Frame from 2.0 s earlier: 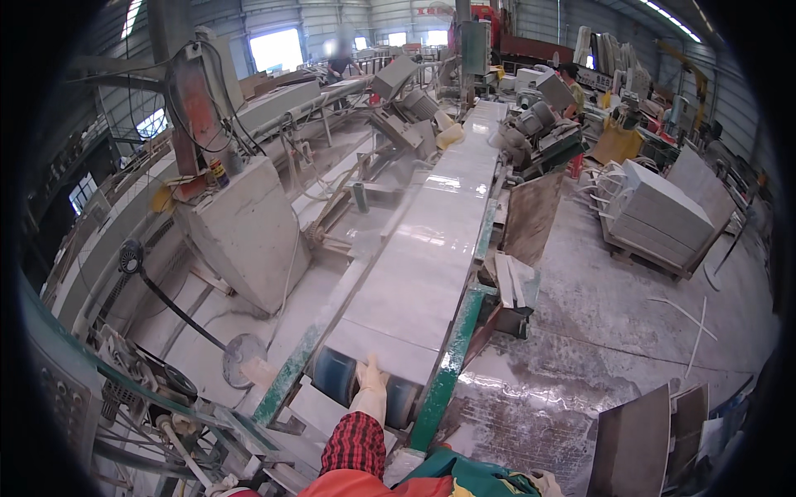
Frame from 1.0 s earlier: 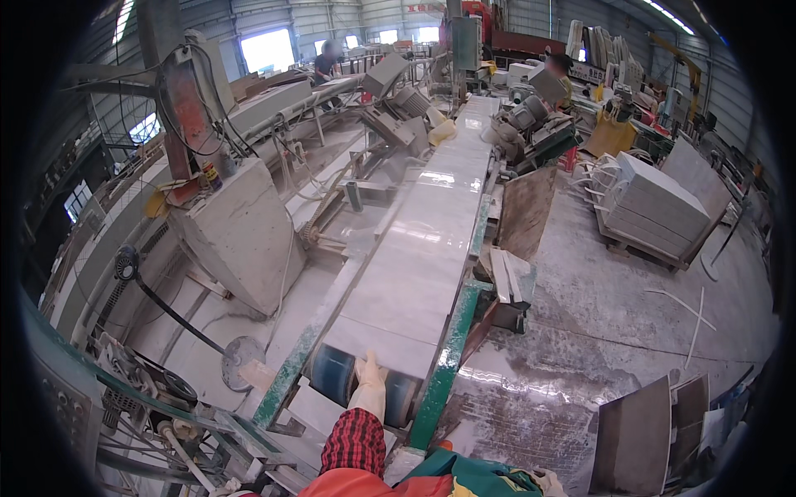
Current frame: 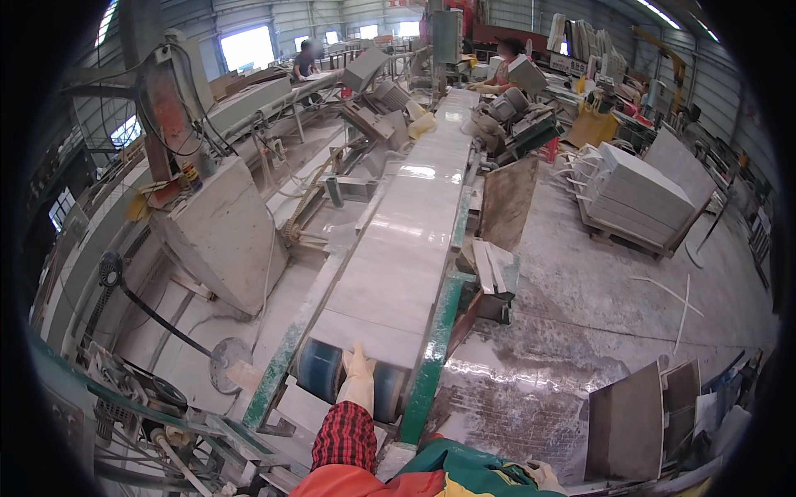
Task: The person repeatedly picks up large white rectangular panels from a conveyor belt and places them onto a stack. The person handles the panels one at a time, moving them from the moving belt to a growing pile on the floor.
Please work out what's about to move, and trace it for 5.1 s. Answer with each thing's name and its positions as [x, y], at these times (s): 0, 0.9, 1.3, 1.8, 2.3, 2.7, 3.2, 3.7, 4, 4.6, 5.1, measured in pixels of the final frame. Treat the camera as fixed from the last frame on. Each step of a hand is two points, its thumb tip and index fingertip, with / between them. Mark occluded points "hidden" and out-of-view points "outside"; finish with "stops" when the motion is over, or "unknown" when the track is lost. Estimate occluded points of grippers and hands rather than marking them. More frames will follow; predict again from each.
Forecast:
left hand: [359, 341]/[347, 334] [361, 336]/[351, 331] [362, 337]/[353, 329] [358, 333]/[350, 324] [356, 331]/[352, 328] [356, 327]/[356, 331] [363, 333]/[355, 335] [343, 302]/[330, 288] [345, 288]/[336, 273] [349, 276]/[340, 267] [353, 271]/[347, 266]
right hand: [521, 468]/[526, 466] [535, 461]/[531, 460] [530, 460]/[529, 458] [523, 465]/[527, 464] [568, 496]/[572, 493] outside outside outside outside outside outside

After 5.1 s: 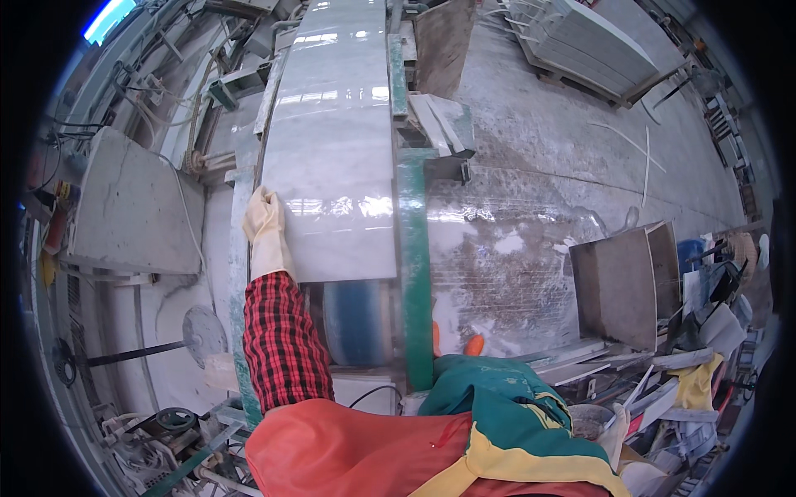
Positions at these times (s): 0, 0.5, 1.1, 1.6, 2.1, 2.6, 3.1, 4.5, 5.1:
white marble tile: [634, 391] [629, 379] [612, 370] [603, 362] [584, 330] [511, 290] [343, 296] [324, 271] [318, 268]
left hand: [271, 191]/[262, 186] [275, 209]/[253, 197] [275, 223]/[254, 221] [332, 266]/[339, 268] [340, 247]/[349, 255] [472, 317]/[467, 298] [331, 309]/[318, 292] [310, 282]/[305, 275] [306, 277]/[298, 270]
right hand: [618, 406]/[623, 405] [613, 395]/[623, 393] [600, 384]/[608, 380] [586, 384]/[603, 371] [572, 361]/[588, 337] [532, 353]/[543, 305] [500, 338]/[502, 297] [531, 338]/[536, 307] [532, 342]/[537, 312]

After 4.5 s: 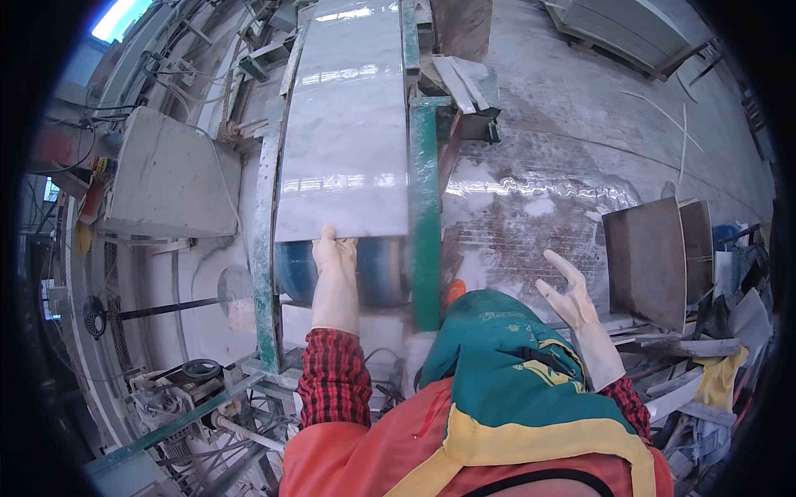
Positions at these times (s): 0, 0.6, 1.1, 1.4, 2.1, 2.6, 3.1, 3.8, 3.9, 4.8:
white marble tile: [342, 214] [338, 213] [341, 209] [345, 209] [339, 204] [339, 204] [341, 195] stops
left hand: [328, 223]/[325, 218] [326, 220]/[320, 216] [327, 215]/[338, 230] [333, 214]/[338, 232] [322, 216]/[331, 219] [331, 215]/[340, 216] [345, 218]/[351, 227] [365, 222]/[361, 227] [366, 223]/[361, 228] [364, 243]/[369, 230]
right hand: [544, 286]/[550, 253] [544, 289]/[550, 258] [545, 290]/[550, 262] [546, 293]/[551, 265] [558, 303]/[565, 280] [587, 302]/[597, 283] [646, 413]/[661, 416] [638, 406]/[658, 407] [639, 393]/[660, 392] [519, 279]/[519, 232]

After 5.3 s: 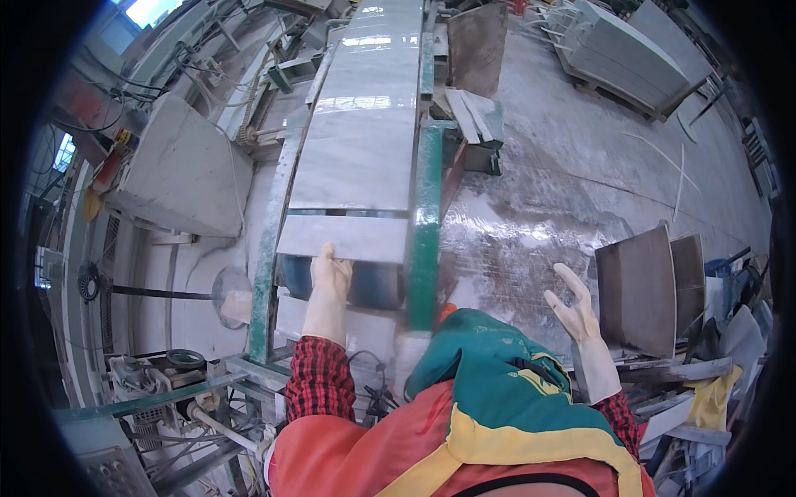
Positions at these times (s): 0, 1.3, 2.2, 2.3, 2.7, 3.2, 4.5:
white marble tile: [343, 237] [343, 228] [338, 218] [336, 219] [336, 219] [338, 217] [346, 208]
left hand: [325, 243]/[333, 238] [334, 235]/[344, 242] [377, 234]/[368, 233] [374, 237]/[366, 234] [371, 236]/[369, 241] [375, 235]/[374, 242] [459, 246]/[461, 228]
right hand: [550, 297]/[558, 269] [584, 320]/[594, 304] [640, 407]/[656, 416] [641, 405]/[655, 415] [646, 408]/[646, 429] [637, 420]/[636, 433] [504, 302]/[508, 252]

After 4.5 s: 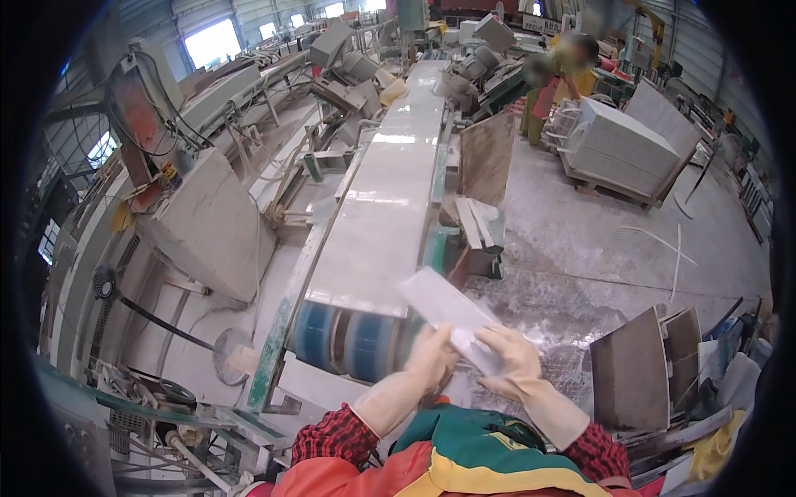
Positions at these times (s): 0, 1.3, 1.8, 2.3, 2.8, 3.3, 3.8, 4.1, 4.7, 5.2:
white marble tile: [458, 321] [351, 322] [353, 323] [357, 317] [359, 308] stops
left hand: [449, 329]/[453, 316] [341, 330]/[335, 322] [340, 327]/[344, 337] [353, 331]/[355, 336] [431, 342]/[429, 355] [430, 335]/[429, 352] [433, 334]/[436, 351] [429, 335]/[429, 350] stops
right hand: [484, 377]/[489, 334] [522, 389]/[529, 370] [527, 397]/[534, 381] [571, 410]/[582, 398] [640, 486]/[650, 484] [632, 489]/[642, 492] [642, 482]/[651, 484] [645, 484]/[652, 487] [648, 483]/[657, 485] [646, 483]/[649, 489]

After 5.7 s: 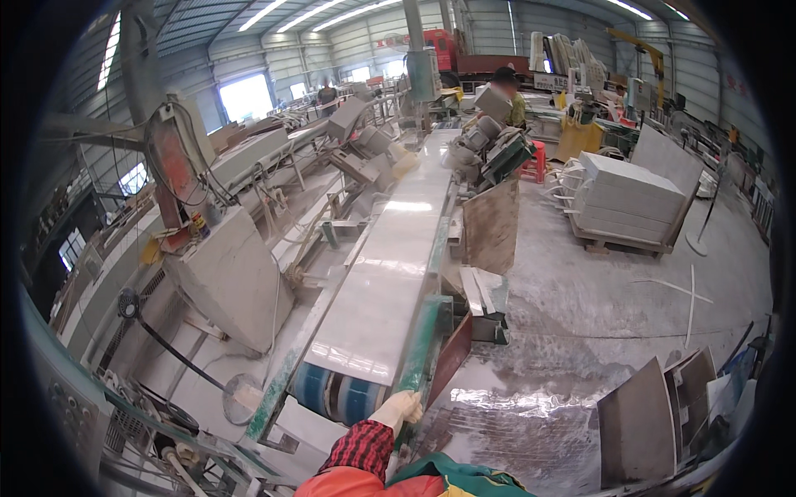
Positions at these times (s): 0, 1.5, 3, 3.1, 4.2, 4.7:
left hand: [421, 393]/[421, 406] [420, 393]/[422, 407] [422, 394]/[425, 408] [426, 396]/[428, 409] [334, 385]/[335, 380] [337, 383]/[338, 379]
right hand: outside outside outside outside [498, 432]/[508, 407] [513, 440]/[525, 420]

